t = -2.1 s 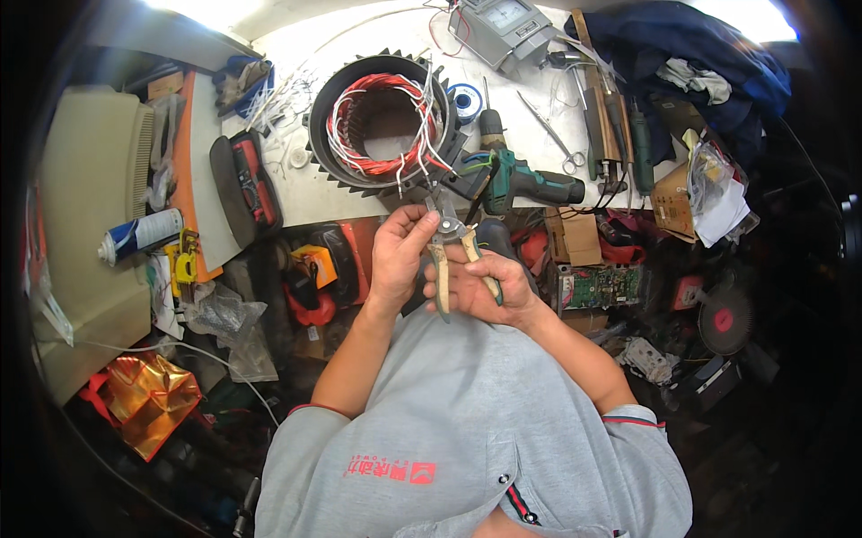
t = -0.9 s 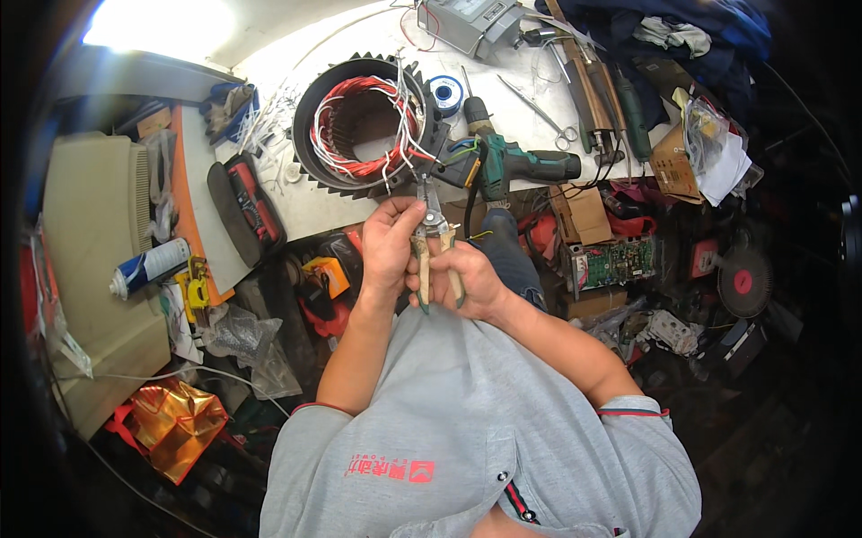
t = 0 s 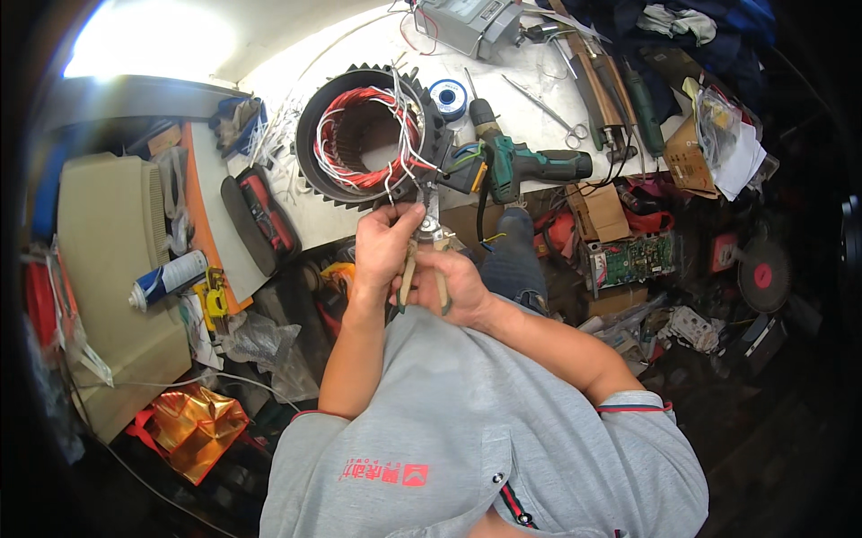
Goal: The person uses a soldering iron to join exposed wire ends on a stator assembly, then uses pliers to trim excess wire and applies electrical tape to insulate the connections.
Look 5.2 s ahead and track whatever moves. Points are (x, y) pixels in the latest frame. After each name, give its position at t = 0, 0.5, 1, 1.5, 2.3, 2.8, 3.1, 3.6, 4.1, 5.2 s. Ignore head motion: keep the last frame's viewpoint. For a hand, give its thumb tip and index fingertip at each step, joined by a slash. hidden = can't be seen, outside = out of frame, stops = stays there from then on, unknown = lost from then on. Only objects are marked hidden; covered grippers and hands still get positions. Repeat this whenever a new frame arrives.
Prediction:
wire stripper pliers with cream and green handles: (428, 242) (425, 240) (417, 242) (442, 249) (450, 239) (451, 234) (451, 233) (525, 243) (544, 110) (517, 86)
left hand: (416, 206)/(418, 213) (417, 209)/(419, 215) (413, 209)/(417, 217) (430, 213)/(438, 223) (416, 226)/(432, 235) (411, 227)/(429, 237) (410, 227)/(427, 236) (407, 241)/(420, 245) (433, 258)/(444, 258) (333, 233)/(333, 224)
right hand: (416, 247)/(397, 256) (416, 257)/(391, 253) (403, 258)/(386, 259) (442, 260)/(421, 261) (458, 225)/(429, 243) (452, 224)/(431, 240) (453, 224)/(433, 239) (530, 255)/(494, 269) (543, 133)/(551, 113) (472, 157)/(480, 147)

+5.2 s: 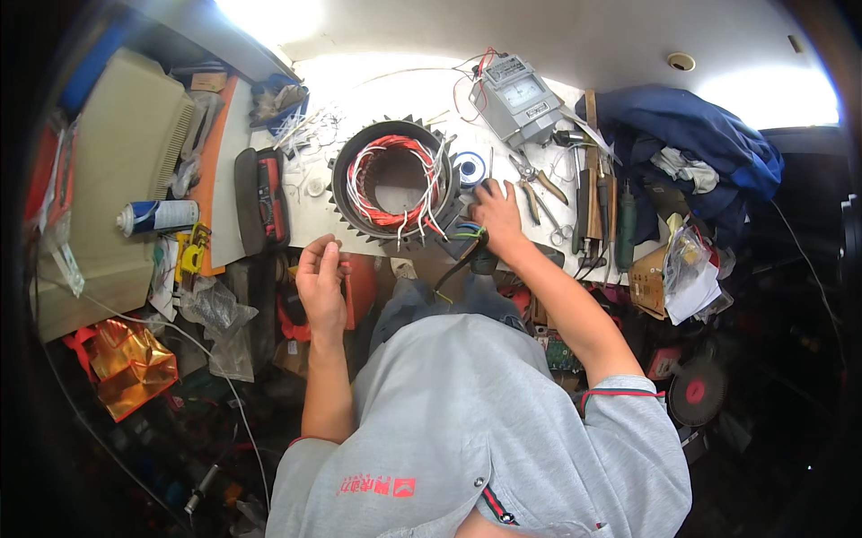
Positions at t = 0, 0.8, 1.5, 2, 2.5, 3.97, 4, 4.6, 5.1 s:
black finned motor stator with red windings: (393, 180) (391, 180) (385, 184) (362, 187) stops
short white insulation sleeve: hidden (501, 191) (456, 213) (477, 243) (450, 270) hidden hidden hidden hidden
left hand: (329, 246)/(330, 237) (350, 193)/(324, 179) (342, 165)/(342, 139) (317, 154)/(321, 112) (290, 239)/(274, 213) (400, 340)/(400, 321) (400, 339)/(400, 320) (397, 338)/(395, 319) (405, 334)/(403, 313)
right hand: (464, 221)/(475, 215) (497, 191)/(500, 192) (454, 213)/(459, 219) (471, 249)/(476, 247) (434, 270)/(432, 257) (448, 193)/(450, 190) (456, 203)/(457, 200) (465, 138)/(465, 133) (468, 227)/(467, 221)

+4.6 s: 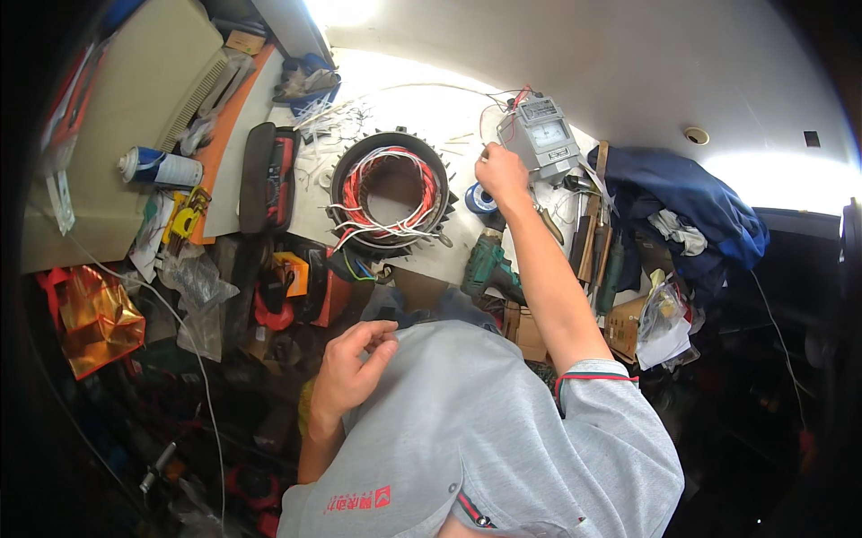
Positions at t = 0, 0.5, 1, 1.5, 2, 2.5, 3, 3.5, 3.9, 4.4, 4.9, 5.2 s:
short white insulation sleeve: hidden hidden hidden hidden (436, 219) (454, 210) (445, 213) (437, 209) (436, 210) stops
left hand: (392, 345)/(392, 326) (400, 342)/(401, 321) (407, 343)/(407, 322) (418, 287)/(414, 269) (424, 229)/(421, 219) (425, 223)/(422, 214) (423, 226)/(423, 216) (429, 223)/(425, 213) (430, 219)/(427, 209) (424, 220)/(421, 211) stops
right hand: (483, 164)/(483, 159) (467, 249)/(468, 244) (502, 196)/(506, 196) (481, 211)/(484, 190) (439, 229)/(444, 211) (461, 216)/(460, 201) (454, 215)/(450, 208) (449, 211)/(439, 201) stops

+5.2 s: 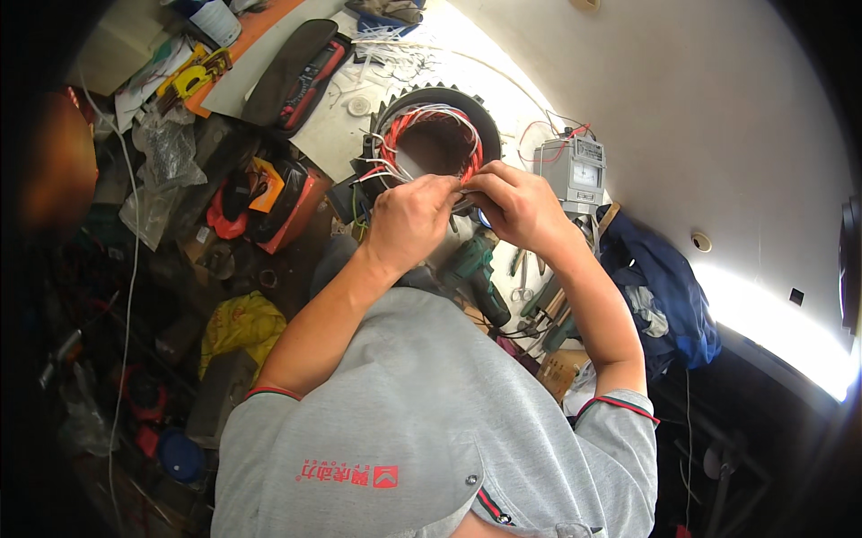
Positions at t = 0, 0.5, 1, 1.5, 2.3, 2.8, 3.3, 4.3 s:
left hand: (449, 194)/(453, 182) (452, 193)/(457, 183) (449, 196)/(452, 186) (446, 196)/(448, 186) (448, 195)/(449, 189) (438, 195)/(439, 189) stops

